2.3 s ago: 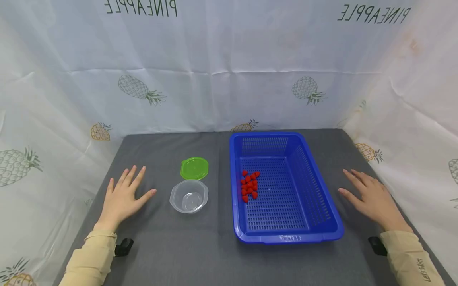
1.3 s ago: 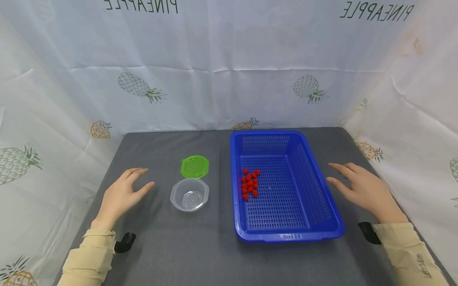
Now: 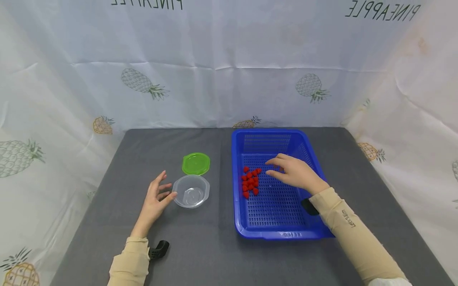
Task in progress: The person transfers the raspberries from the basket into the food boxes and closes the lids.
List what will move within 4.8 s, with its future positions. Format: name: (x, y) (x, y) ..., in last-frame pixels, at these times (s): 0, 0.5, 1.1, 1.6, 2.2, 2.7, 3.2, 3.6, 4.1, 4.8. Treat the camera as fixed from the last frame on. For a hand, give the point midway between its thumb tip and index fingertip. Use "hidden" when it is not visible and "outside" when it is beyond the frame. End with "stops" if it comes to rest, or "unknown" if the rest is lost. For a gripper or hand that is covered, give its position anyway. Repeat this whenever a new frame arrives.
red raspberry: hidden hidden hidden hidden (254, 181) (248, 170) (201, 168) (178, 174) (180, 184) (185, 188)
left hand: (167, 184) (173, 189) (179, 195) stops
right hand: (267, 171) (255, 177) (253, 186) (253, 193) (254, 191) (247, 176) (199, 175) (176, 181) (177, 191) (184, 195)

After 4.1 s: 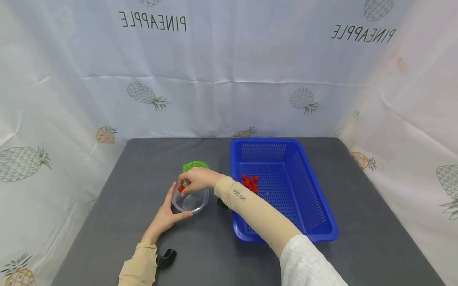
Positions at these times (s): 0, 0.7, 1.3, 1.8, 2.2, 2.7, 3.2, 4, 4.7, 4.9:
red raspberry: (182, 189) (186, 193) (190, 193) stops
right hand: (179, 195) (185, 199) (185, 198) (185, 191) (193, 183) (222, 172) (242, 173) (250, 181) (249, 185) (248, 186)

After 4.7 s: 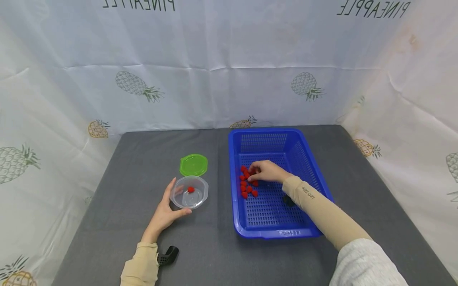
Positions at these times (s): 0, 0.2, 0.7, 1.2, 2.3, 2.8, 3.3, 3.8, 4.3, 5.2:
red raspberry: hidden hidden hidden (248, 178) (250, 171) (245, 169) (235, 168) (213, 166) (191, 167) (173, 172)
right hand: (248, 179) (248, 180) (249, 180) (248, 181) (246, 177) (246, 172) (234, 171) (212, 169) (191, 170) (171, 174)

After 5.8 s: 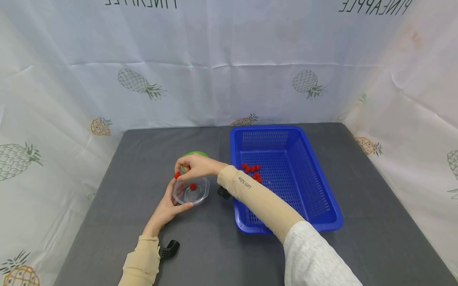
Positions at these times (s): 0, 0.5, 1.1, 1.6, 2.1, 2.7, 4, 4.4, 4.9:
red raspberry: (177, 176) (182, 181) (187, 184) (188, 189) (198, 198) stops
right hand: (175, 179) (180, 185) (186, 187) (186, 189) (184, 187) (184, 188) (182, 174) (195, 171) (213, 168)

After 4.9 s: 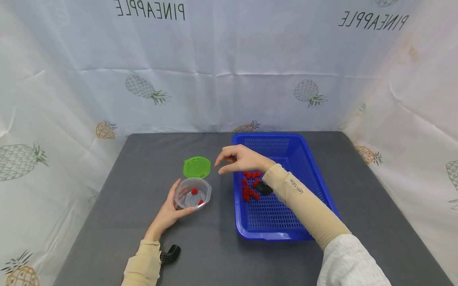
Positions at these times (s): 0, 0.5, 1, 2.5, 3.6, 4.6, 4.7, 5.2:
red raspberry: hidden hidden hidden (255, 184) (253, 181) (253, 181) (253, 180) (252, 174)
right hand: (217, 172) (232, 170) (246, 166) (255, 183) (253, 183) (254, 182) (254, 182) (253, 176)

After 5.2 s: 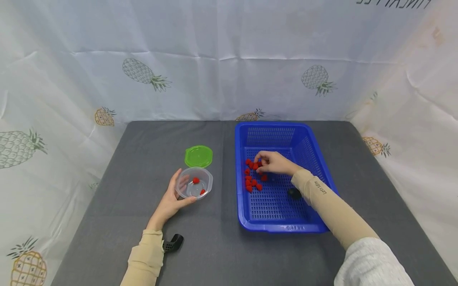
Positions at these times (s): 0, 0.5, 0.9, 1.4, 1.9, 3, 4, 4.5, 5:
red raspberry: (255, 166) (256, 160) (255, 157) (245, 154) (236, 152) (198, 153) (184, 161) (190, 174) (190, 178)
right hand: (256, 168) (256, 162) (255, 159) (246, 156) (236, 154) (197, 153) (182, 163) (188, 176) (187, 181)

